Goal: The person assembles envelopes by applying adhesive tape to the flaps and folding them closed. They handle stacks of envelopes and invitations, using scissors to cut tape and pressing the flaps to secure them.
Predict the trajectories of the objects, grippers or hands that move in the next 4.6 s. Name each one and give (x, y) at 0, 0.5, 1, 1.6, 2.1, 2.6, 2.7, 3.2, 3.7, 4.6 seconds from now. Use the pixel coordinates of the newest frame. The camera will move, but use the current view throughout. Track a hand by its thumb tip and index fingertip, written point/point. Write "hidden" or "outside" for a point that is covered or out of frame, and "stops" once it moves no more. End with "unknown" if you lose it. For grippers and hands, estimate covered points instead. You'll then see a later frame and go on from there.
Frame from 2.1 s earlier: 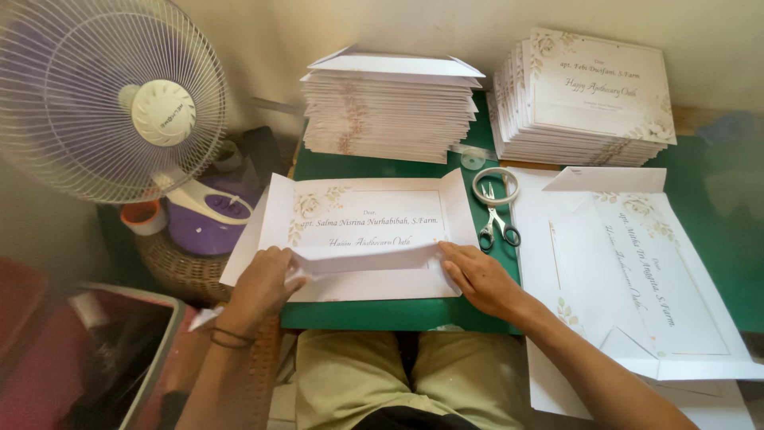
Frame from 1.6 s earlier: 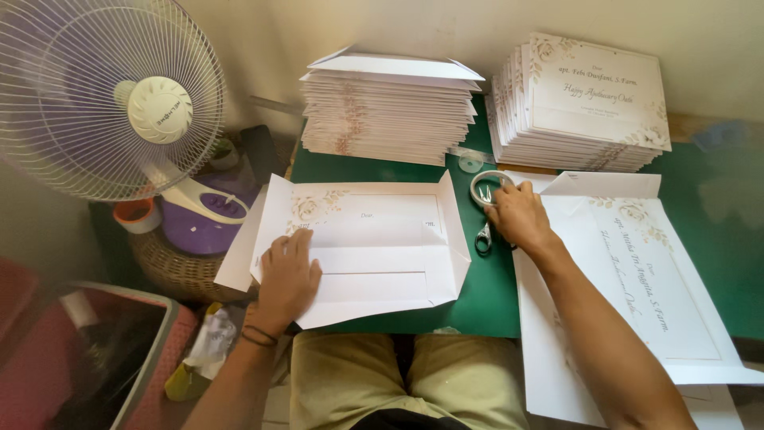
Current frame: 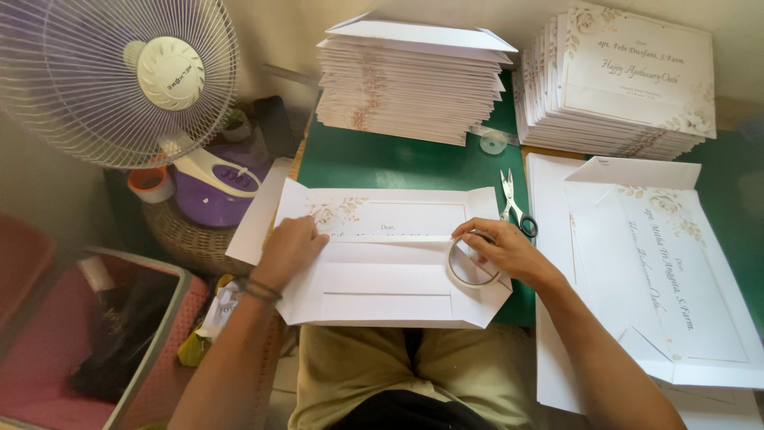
white floral envelope with open flaps: (384, 257) (386, 254) (376, 251) (347, 252) (342, 258) (345, 260) (344, 262) (351, 238) (376, 210) (377, 207)
white tape roll: (475, 262) (500, 260) (455, 263) (402, 193) (402, 238) (408, 273) (411, 278) (476, 231) (442, 249) (454, 294)
black-handled scissors: (513, 209) (513, 209) (513, 209) (501, 203) (443, 267) (486, 213) (479, 206) stops
left hand: (327, 237)/(312, 241) (324, 236)/(305, 221) (446, 248)/(451, 236) (389, 192)/(402, 218) (399, 228)/(402, 232) (411, 260)/(407, 255) (413, 263)/(411, 256) (365, 307)/(394, 276) (390, 251)/(392, 256) (318, 264)/(307, 253)
right hand: (466, 238)/(457, 239) (483, 240)/(472, 238) (481, 230)/(478, 222) (517, 233)/(506, 196) (457, 289)/(465, 259) (491, 230)/(497, 220) (467, 248)/(472, 235) (484, 230)/(483, 220) (453, 247)/(448, 249) (445, 269)/(437, 269)

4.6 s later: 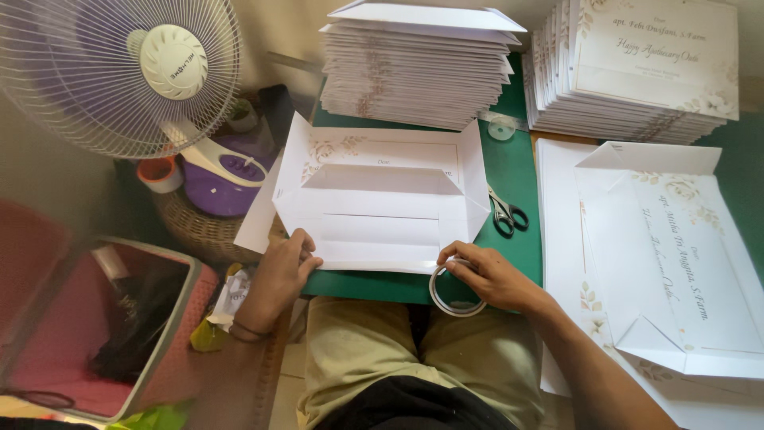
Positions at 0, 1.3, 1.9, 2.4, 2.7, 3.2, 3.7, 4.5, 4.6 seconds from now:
white floral envelope with open flaps: (380, 201) (381, 205) (379, 197) (379, 199) (379, 199) (376, 200) (383, 202) (391, 211) (397, 212)
white tape roll: (457, 289) (462, 249) (462, 242) (462, 243) (460, 244) (454, 242) (473, 313) (509, 166) (509, 166)
black-handled scissors: (505, 211) (501, 215) (502, 212) (526, 186) (498, 193) (491, 243) (509, 200) (513, 212) (513, 212)
left hand: (321, 259)/(310, 248) (449, 241)/(437, 262) (448, 237)/(436, 264) (448, 236)/(434, 263) (449, 237)/(435, 263) (444, 232)/(437, 250) (456, 286)/(447, 282) (365, 234)/(333, 198) (367, 237)/(334, 204)
right hand: (449, 264)/(441, 263) (498, 224)/(513, 214) (501, 228)/(511, 212) (532, 209)/(531, 194) (518, 215)/(508, 182) (525, 232)/(505, 224) (504, 216)/(518, 216) (388, 185)/(381, 166) (357, 194)/(353, 184)

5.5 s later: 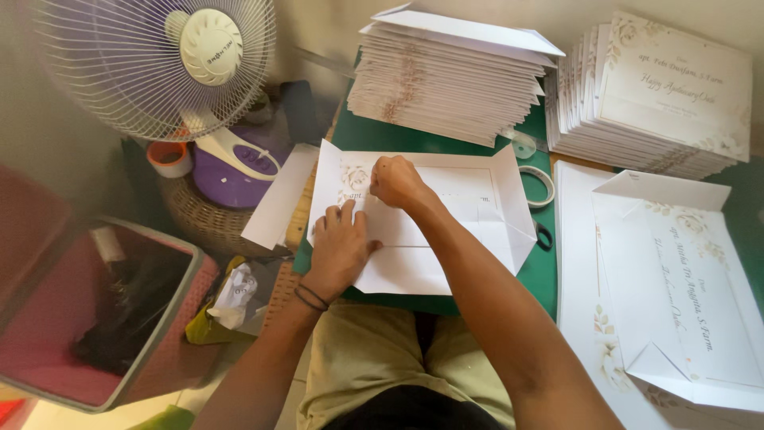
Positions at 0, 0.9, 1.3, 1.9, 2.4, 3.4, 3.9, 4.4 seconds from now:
white floral envelope with open flaps: (420, 221) (420, 224) (420, 222) (408, 207) stops
left hand: (379, 248)/(362, 220) (380, 249)/(361, 219) (380, 249)/(361, 221) (369, 234)/(354, 205) (369, 227)/(354, 197) stops
right hand: (372, 191)/(378, 185) (373, 197)/(371, 197) (376, 201)/(379, 202) (633, 159)/(635, 160) (349, 282)/(352, 277) (345, 280)/(352, 276) (356, 285)/(356, 278) (357, 280)/(354, 274)

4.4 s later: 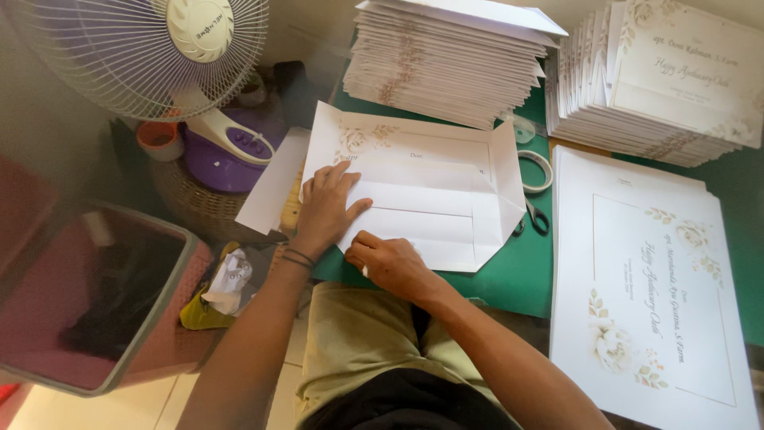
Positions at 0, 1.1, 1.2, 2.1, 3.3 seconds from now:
white cardboard strip: (271, 183) (256, 182) (267, 170) (279, 173) (418, 212)
left hand: (369, 206)/(356, 178) (306, 160)/(294, 150) (275, 156)/(266, 150) (272, 202)/(250, 185) (349, 225)/(341, 195)

